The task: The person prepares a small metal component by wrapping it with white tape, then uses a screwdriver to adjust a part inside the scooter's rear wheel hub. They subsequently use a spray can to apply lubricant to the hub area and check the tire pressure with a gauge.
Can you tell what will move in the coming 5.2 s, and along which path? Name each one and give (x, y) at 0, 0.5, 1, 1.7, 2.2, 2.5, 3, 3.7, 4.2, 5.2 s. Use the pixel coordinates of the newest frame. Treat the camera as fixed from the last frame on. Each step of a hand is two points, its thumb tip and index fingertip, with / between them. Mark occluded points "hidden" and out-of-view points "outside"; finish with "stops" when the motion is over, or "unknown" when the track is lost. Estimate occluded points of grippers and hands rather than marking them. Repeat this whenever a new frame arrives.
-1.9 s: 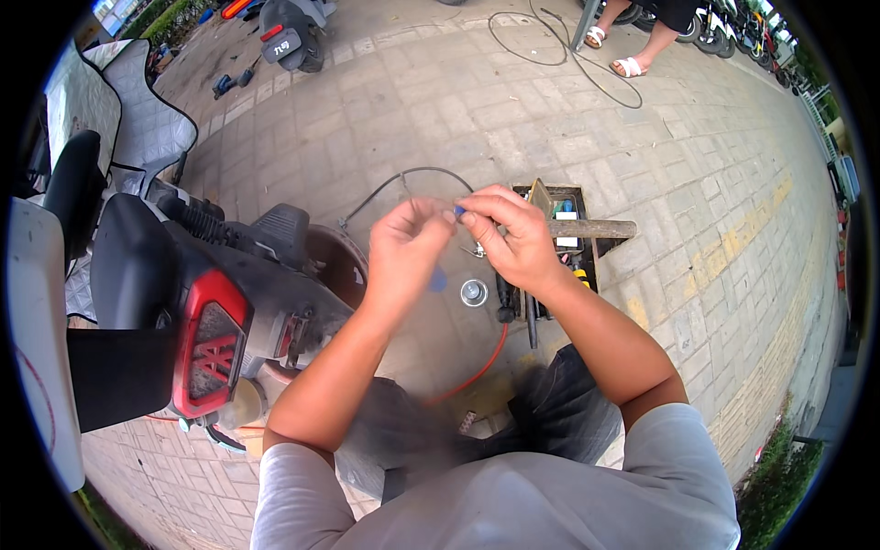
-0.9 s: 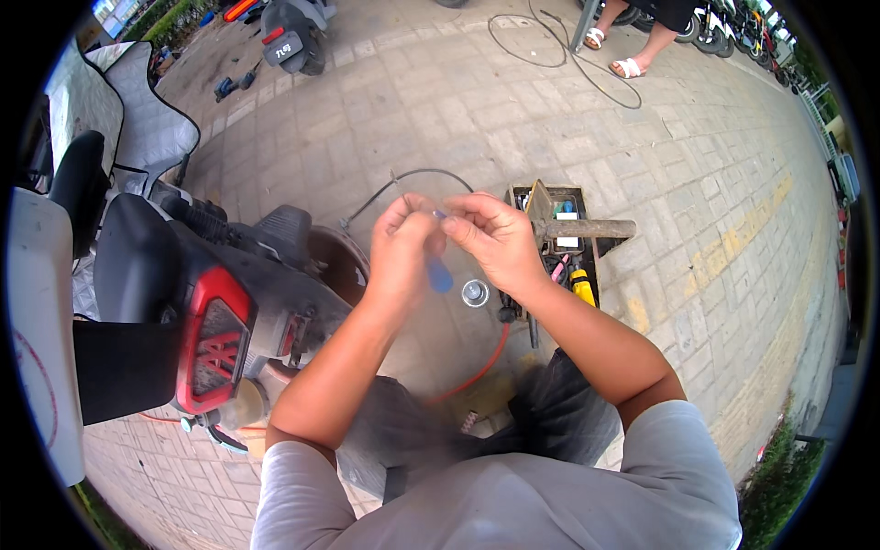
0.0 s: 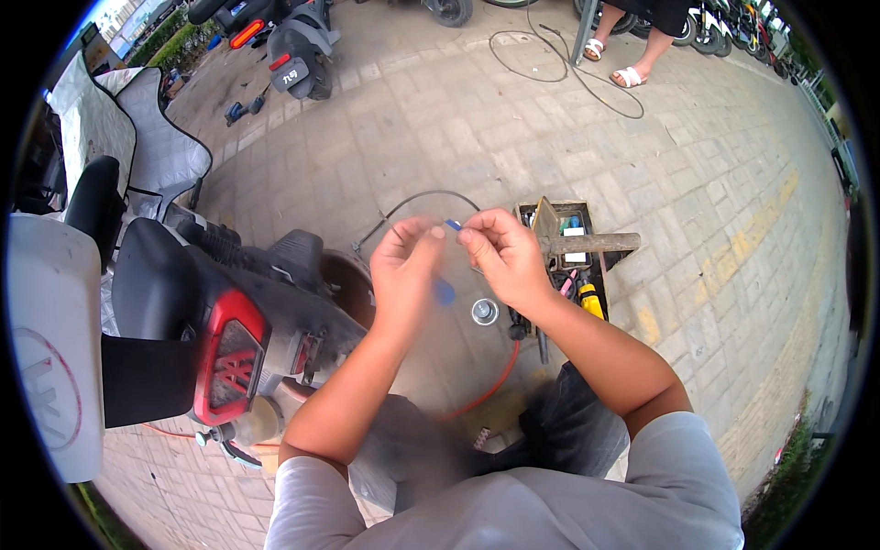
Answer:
blue-handled tire plug needle tool: (439, 286) (441, 283) (441, 283) (439, 285) (441, 285) (440, 287) (444, 294) (423, 267) (414, 263) (465, 236)
left hand: (438, 227)/(437, 226) (441, 230)/(446, 225) (437, 230)/(443, 227) (436, 229)/(441, 227) (435, 239)/(435, 238) (433, 239)/(433, 240) (443, 241)/(441, 241) (415, 212)/(409, 218) (403, 216)/(404, 223) (430, 233)/(427, 231)
right hand: (463, 235)/(464, 233) (458, 239)/(457, 229) (456, 240)/(455, 235) (459, 239)/(459, 230) (453, 246)/(451, 239) (449, 246)/(445, 241) (453, 240)/(444, 241) (459, 228)/(470, 213) (411, 282)/(413, 247) (489, 242)/(503, 258)

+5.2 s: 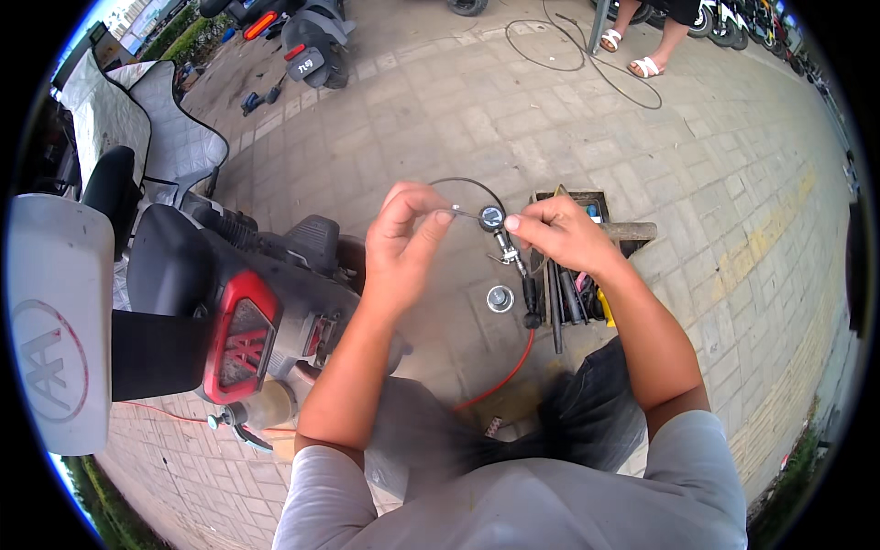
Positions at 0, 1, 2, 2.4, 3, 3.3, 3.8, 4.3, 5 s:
blue-handled tire plug needle tool: (484, 219) (489, 225) (490, 230) (520, 255) (508, 261) (507, 254) (530, 275) (516, 274) (472, 237)
gray tire repair strip: (465, 213) (473, 219) (471, 225) (465, 223) (463, 230) (454, 228) (467, 224) (466, 225) (460, 234)
left hand: (449, 214)/(445, 212) (450, 215)/(444, 213) (445, 217)/(437, 221) (436, 205)/(437, 202) (429, 204)/(437, 200) (424, 200)/(432, 193) (457, 222)/(453, 218) (453, 219)/(447, 217) (455, 231)/(449, 228)
right hand: (507, 224)/(522, 242) (506, 226)/(531, 245) (502, 230)/(531, 244) (492, 226)/(504, 250) (485, 231)/(489, 258) (484, 225)/(488, 249) (483, 233)/(489, 259) (480, 233)/(482, 269) (480, 241)/(495, 267)

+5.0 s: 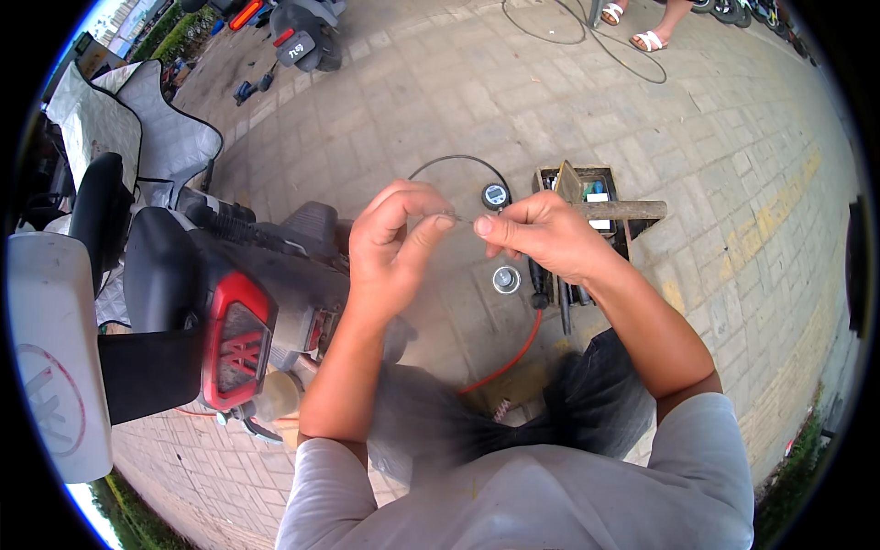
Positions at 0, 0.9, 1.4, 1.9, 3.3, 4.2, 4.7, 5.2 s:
blue-handled tire plug needle tool: (469, 223) (466, 203) (455, 208) (471, 202) (474, 206) (505, 205) (503, 210) (492, 167)
gray tire repair strip: (455, 220) (489, 184) (435, 190) (473, 145) (446, 179) (452, 183) (445, 184) (483, 180)
blue and white backing film: hidden hidden hidden hidden (443, 164) (448, 171) (439, 170) (480, 148)
left hand: (449, 218)/(442, 215) (440, 195)/(445, 191) (438, 203)/(441, 205) (454, 201)/(451, 206) (448, 211)/(446, 191) (462, 202)/(467, 205) (452, 212)/(450, 235) (490, 254)/(477, 271)
right hand: (477, 227)/(495, 253) (471, 218)/(491, 226) (467, 219)/(488, 226) (479, 212)/(490, 213) (487, 213)/(509, 212) (481, 208)/(505, 206) (476, 208)/(499, 210) (498, 173)/(521, 183)

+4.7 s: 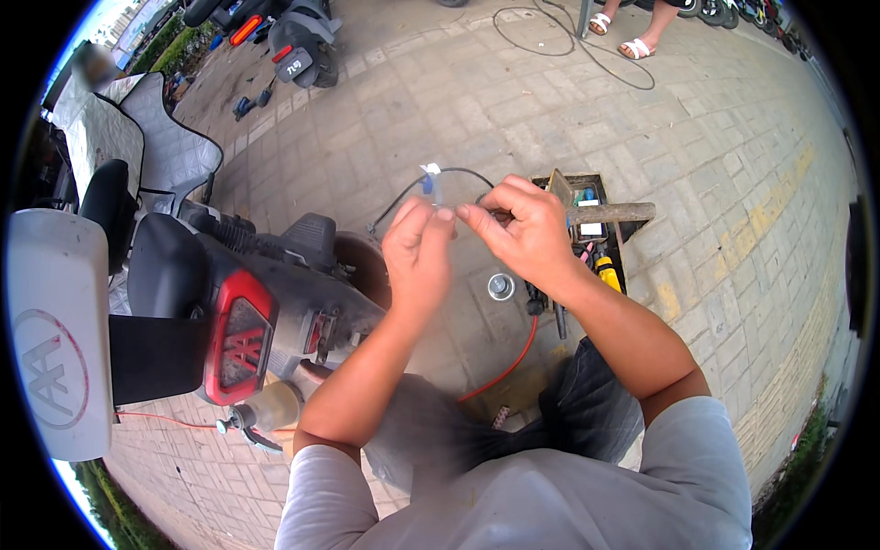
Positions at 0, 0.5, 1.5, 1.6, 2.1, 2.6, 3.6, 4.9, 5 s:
blue-handled tire plug needle tool: (492, 213) (481, 174) (500, 204) (499, 207) (494, 209) (502, 200) (492, 204) (511, 250) (502, 239)
gray tire repair strip: (437, 190) (473, 185) (450, 200) (449, 201) (448, 209) (456, 197) (452, 190) (441, 196) (442, 195)
blue and white backing film: (430, 176) (468, 155) (449, 186) (448, 187) (384, 192) (457, 240) stops
left hand: (444, 216)/(443, 238) (480, 253)/(468, 270) (429, 201)/(435, 186) (453, 207)/(448, 190) (393, 189)/(392, 194) (444, 205)/(445, 195) (449, 201)/(446, 195) (442, 205)/(441, 201) (441, 204)/(442, 203)
right hand: (466, 211)/(488, 214) (487, 178)/(509, 188) (476, 207)/(502, 206) (475, 210)/(501, 207) (474, 214)/(501, 208) (482, 202)/(507, 199) (470, 210)/(496, 213) (469, 224)/(480, 237) (471, 220)/(481, 227)

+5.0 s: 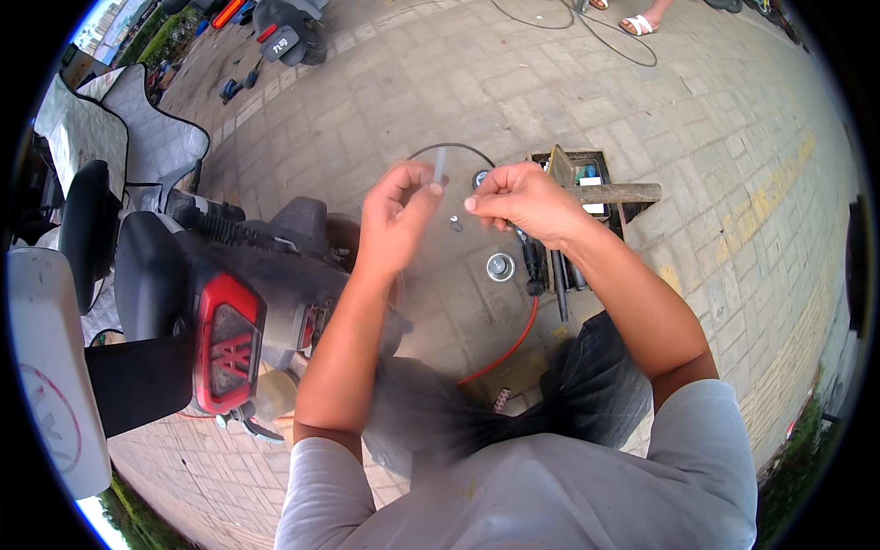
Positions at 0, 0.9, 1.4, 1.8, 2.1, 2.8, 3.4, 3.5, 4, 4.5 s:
blue-handled tire plug needle tool: (503, 223) (465, 191) (465, 192) (466, 185) (461, 190) (461, 189) (508, 225) (508, 225) (547, 213) (554, 277)
gray tire repair strip: (437, 176) (442, 171) (443, 173) (443, 176) (436, 171) (434, 181) (438, 172) (439, 172) (449, 147) (531, 240)
left hand: (437, 187)/(438, 185) (440, 191)/(439, 178) (437, 185)/(436, 180) (432, 186)/(436, 177) (436, 183)/(437, 181) (418, 171)/(431, 172) (431, 182)/(432, 180) (431, 182)/(432, 180) (440, 157)/(450, 158) (500, 275)/(491, 253)
right hand: (470, 203)/(481, 210) (472, 193)/(482, 202) (469, 197)/(479, 204) (474, 189)/(483, 195) (469, 195)/(479, 199) (471, 194)/(477, 198) (463, 198)/(474, 203) (463, 197)/(474, 204) (520, 199)/(525, 211) (557, 291)/(557, 283)

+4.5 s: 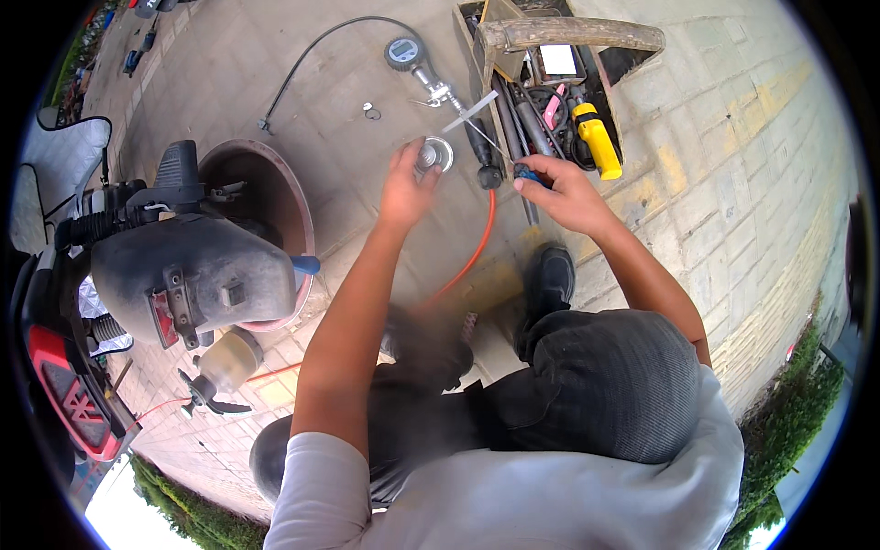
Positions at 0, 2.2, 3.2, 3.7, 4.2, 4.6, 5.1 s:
blue-handled tire plug needle tool: (512, 162) (498, 164) (495, 170) (497, 166) (496, 166) (508, 179) (509, 178)
gray tire repair strip: (469, 113) (453, 124) (451, 126) (454, 122) (457, 117) (465, 118) (467, 113)
metal glue can cap with brush: (430, 155) (380, 164) (391, 144) (391, 156) stops
left hand: (438, 168)/(422, 141) (386, 166)/(379, 166) (400, 145)/(388, 144) (400, 157)/(390, 157) (402, 156)/(392, 158) stops
right hand: (518, 183)/(517, 172) (503, 174)/(505, 164) (500, 179)/(505, 170) (502, 176)/(506, 170) (502, 172)/(501, 177) (511, 169)/(505, 189) (511, 168)/(504, 180)

